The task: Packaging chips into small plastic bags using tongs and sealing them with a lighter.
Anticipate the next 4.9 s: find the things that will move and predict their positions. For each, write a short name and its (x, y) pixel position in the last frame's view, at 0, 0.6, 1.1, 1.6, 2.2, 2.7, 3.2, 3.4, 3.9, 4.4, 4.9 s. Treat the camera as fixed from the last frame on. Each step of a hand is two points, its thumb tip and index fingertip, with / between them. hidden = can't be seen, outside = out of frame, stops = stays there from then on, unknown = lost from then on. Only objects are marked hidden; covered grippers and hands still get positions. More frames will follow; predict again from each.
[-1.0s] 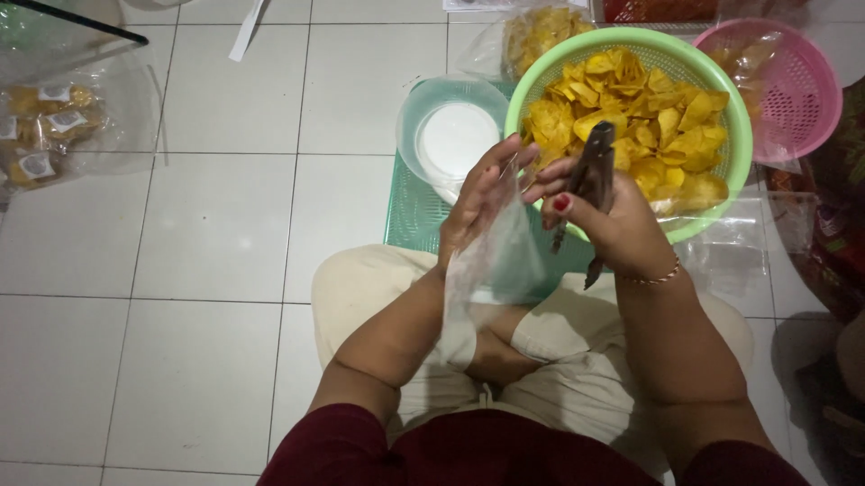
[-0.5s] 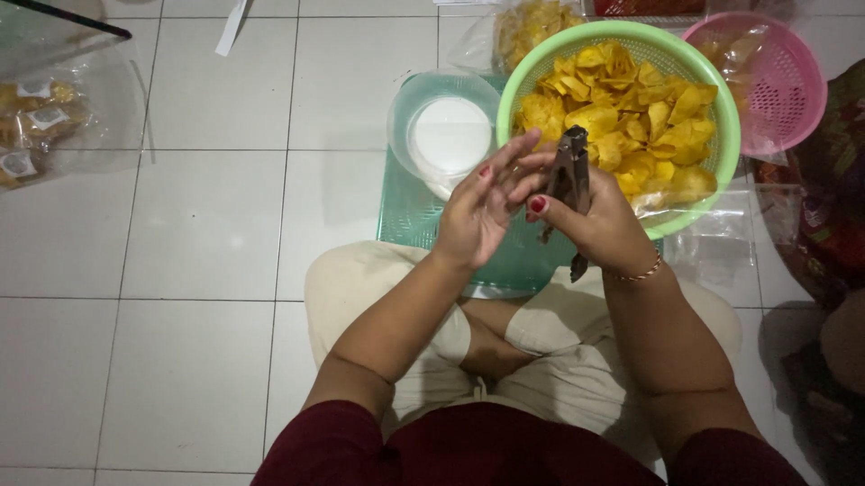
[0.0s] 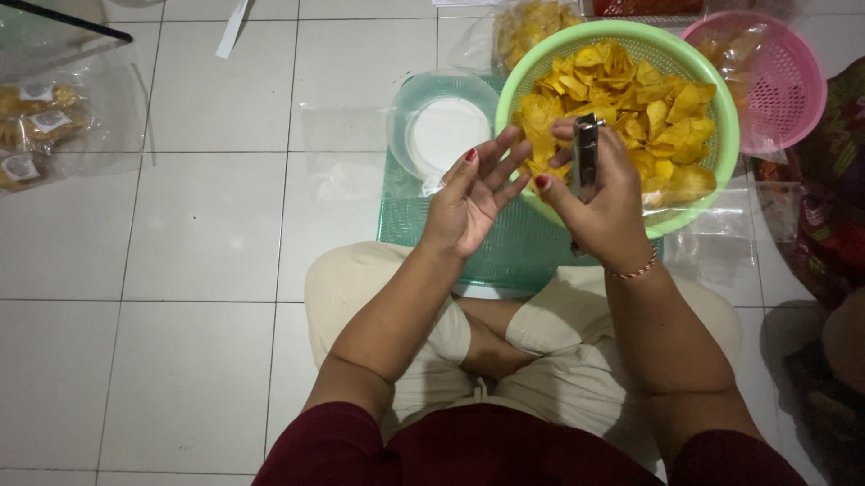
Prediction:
metal tongs: (585, 173) (594, 165) (578, 173) (552, 209) (550, 205) (593, 178) (584, 179) (583, 177) (572, 206) (589, 243) (607, 251)
small clear plastic bag: (412, 155) (467, 169) (466, 160) (461, 155) (451, 149) (456, 139) (472, 141) (475, 144) (478, 154) (492, 181) (471, 149)
left hand: (469, 156)/(495, 142) (500, 169)/(510, 155) (484, 156)/(488, 182) (483, 160)/(486, 181) (477, 155)/(506, 165) (478, 150)/(485, 152) (476, 156)/(482, 156) (493, 165)/(500, 146) (493, 177)/(526, 143) (531, 211)/(504, 149) (494, 199)/(474, 126)
right hand: (538, 174)/(552, 130) (547, 170)/(559, 133) (534, 180)/(545, 142) (513, 226)/(506, 175) (512, 224)/(507, 177) (552, 190)/(555, 125) (552, 188)/(549, 127) (557, 185)/(548, 126) (566, 202)/(532, 156) (612, 235)/(556, 202) (631, 255)/(576, 188)

